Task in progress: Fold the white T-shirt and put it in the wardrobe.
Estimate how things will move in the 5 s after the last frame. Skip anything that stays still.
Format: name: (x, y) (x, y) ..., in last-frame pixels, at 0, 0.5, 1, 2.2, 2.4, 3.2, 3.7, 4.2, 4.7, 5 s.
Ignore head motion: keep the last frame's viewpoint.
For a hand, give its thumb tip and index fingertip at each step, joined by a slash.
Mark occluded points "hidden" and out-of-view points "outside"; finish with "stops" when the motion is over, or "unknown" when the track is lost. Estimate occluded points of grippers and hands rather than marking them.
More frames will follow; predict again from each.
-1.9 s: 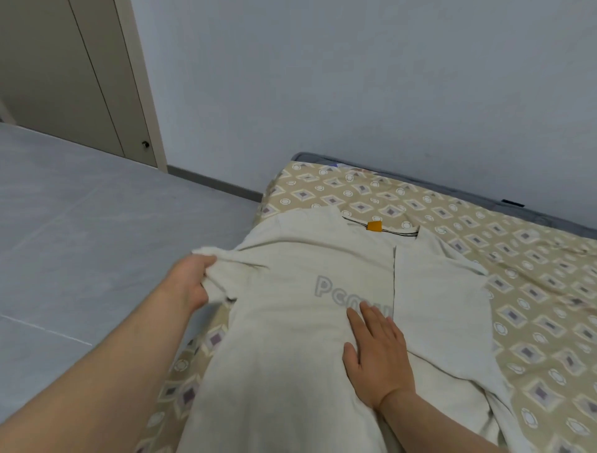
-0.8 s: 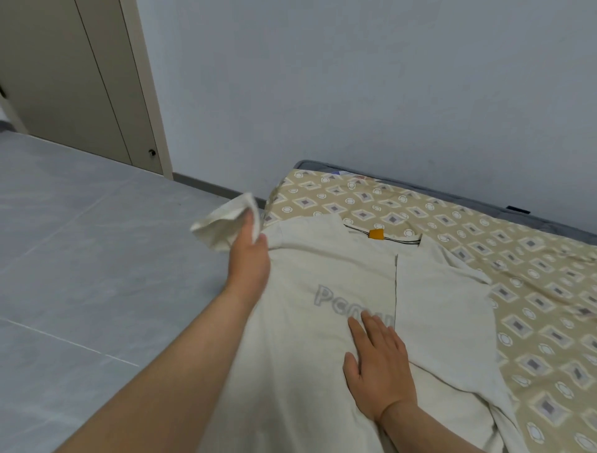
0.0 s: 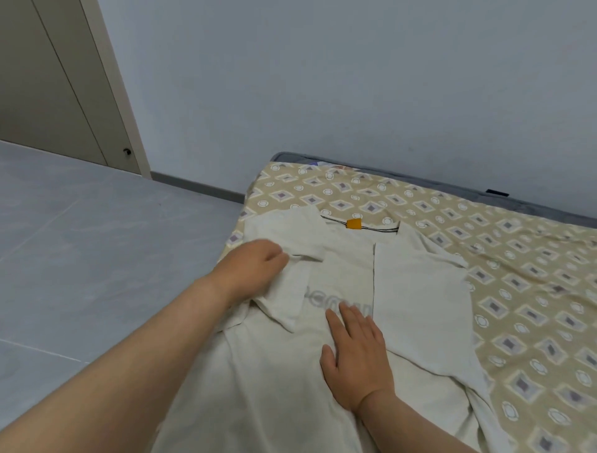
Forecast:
white T-shirt: (322, 346) (327, 335) (359, 246) outside hidden hidden hidden outside outside (356, 443)
left hand: (284, 256)/(279, 265) (286, 255)/(274, 218) unknown

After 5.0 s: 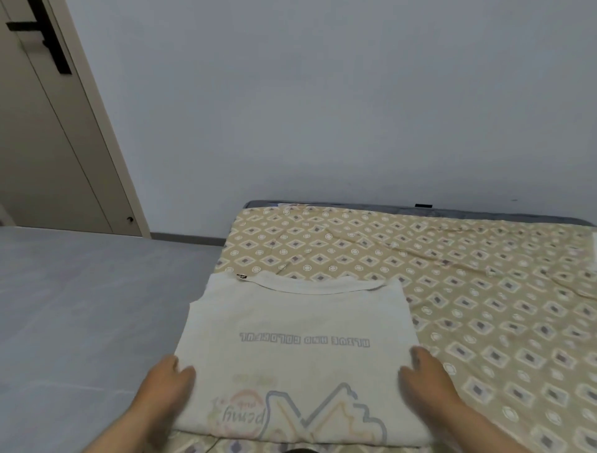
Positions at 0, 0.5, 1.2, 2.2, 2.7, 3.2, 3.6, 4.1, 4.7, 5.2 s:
white T-shirt: (298, 360) (302, 357) (301, 403) (288, 377) (288, 376) (227, 381) (220, 372) (219, 376) (218, 377) (220, 381)
left hand: (192, 368)/(186, 372) (175, 392)/(183, 395) (106, 264)/(115, 260) (241, 411)/(229, 369) (252, 417)/(234, 366) (194, 410)/(199, 405) (174, 393)/(180, 400) (183, 381)/(185, 390) (149, 410)/(161, 408) (175, 418)/(175, 413)
right hand: (404, 371)/(409, 358) (417, 392)/(414, 394) (501, 275)/(474, 259) (388, 383)/(411, 379) (377, 365)/(377, 357) (244, 348)/(235, 307) (194, 400)/(193, 375) (232, 392)/(221, 398) (233, 390)/(227, 391) (267, 396)/(264, 403)

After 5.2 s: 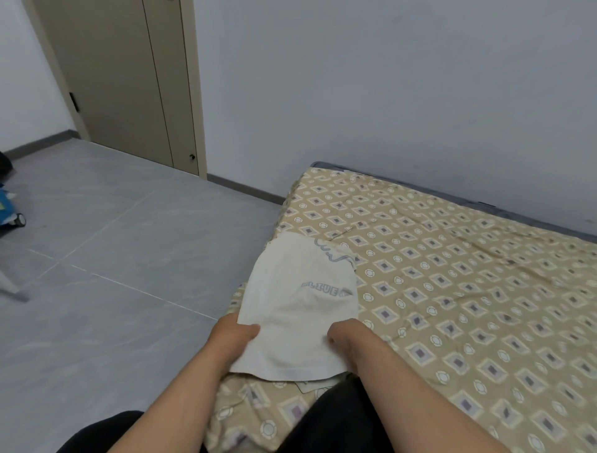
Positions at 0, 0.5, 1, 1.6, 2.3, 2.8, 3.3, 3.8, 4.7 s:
white T-shirt: (298, 308) (277, 311) (275, 304) (278, 306) (280, 326) (286, 326) (286, 312) (308, 282) (427, 291)
left hand: (260, 327)/(254, 324) (218, 311)/(224, 305) (209, 294)/(212, 282) (206, 300)/(218, 294) (236, 325)/(217, 322) (261, 327)/(246, 298) (273, 276)/(257, 274) (279, 250)/(293, 255) (405, 295)/(417, 253)
right hand: (338, 331)/(338, 335) (305, 347)/(293, 330) (308, 348)/(295, 311) (324, 323)/(319, 322) (324, 327)/(331, 329) (319, 309)/(317, 303) (318, 256)/(311, 250) (360, 224)/(344, 204) (545, 172)/(489, 155)

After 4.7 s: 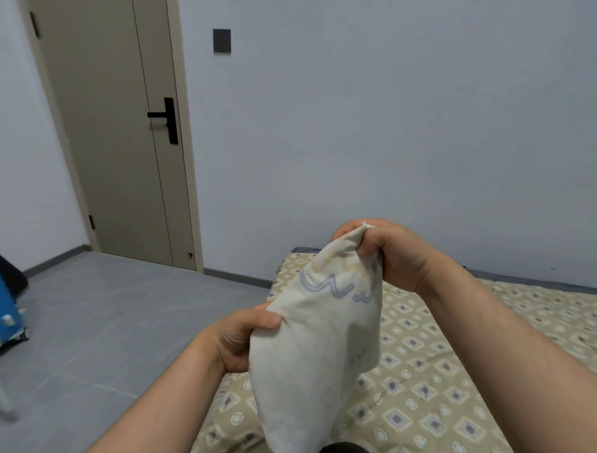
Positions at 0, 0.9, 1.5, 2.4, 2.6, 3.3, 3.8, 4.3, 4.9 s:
white T-shirt: (315, 336) (305, 294) (300, 398) (296, 386) (290, 379) (202, 338) (140, 230) outside outside
left hand: (292, 338)/(321, 314) (270, 303)/(263, 307) (264, 402)/(261, 396) (276, 374)/(260, 382) (265, 382)/(261, 374) (170, 335)/(166, 324) (108, 229)/(105, 227) outside unknown
right hand: (365, 257)/(335, 251) (356, 285)/(341, 279) (358, 397)/(358, 390) (319, 373)/(327, 381) (315, 373)/(310, 366) (241, 317)/(238, 295) (173, 210)/(170, 205) outside outside

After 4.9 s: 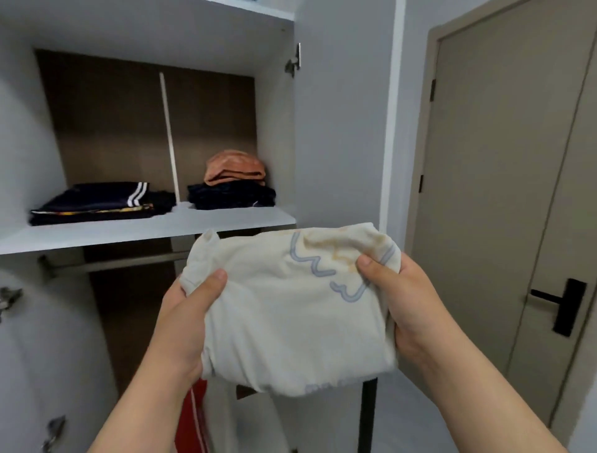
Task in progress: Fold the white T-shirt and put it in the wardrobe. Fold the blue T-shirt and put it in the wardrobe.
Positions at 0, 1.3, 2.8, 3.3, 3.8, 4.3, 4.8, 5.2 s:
white T-shirt: (294, 308) (66, 163) (95, 178) (85, 180) (81, 185) (81, 185) (81, 185) hidden
left hand: (225, 272)/(227, 259) (59, 170)/(57, 157) (93, 188)/(89, 186) (75, 188)/(73, 196) (71, 212)/(49, 204) (68, 236)/(52, 222) outside unknown
right hand: (358, 258)/(350, 246) (144, 163)/(137, 155) (108, 183)/(115, 177) (123, 189)/(135, 189) (144, 206)/(155, 206) (114, 219)/(109, 210) outside unknown

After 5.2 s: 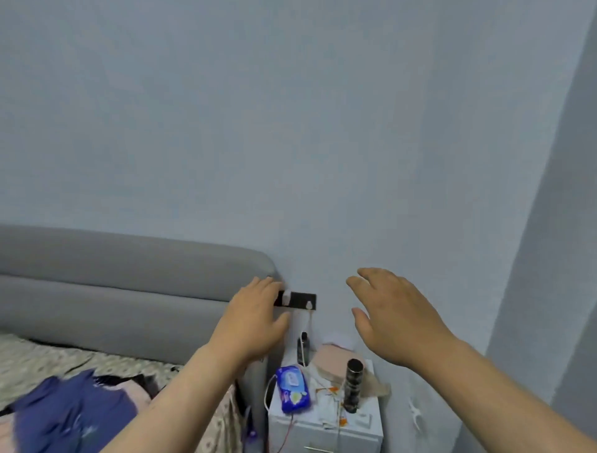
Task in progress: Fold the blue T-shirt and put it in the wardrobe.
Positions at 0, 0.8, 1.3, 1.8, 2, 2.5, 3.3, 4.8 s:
blue T-shirt with leaf print: (73, 418) (73, 418) (73, 418) (73, 418) (66, 447) outside outside outside
left hand: (292, 306)/(282, 283) outside outside outside outside outside outside outside
right hand: (364, 331)/(359, 296) (73, 383)/(79, 368) (84, 398)/(92, 394) (89, 442)/(97, 438) outside outside outside outside

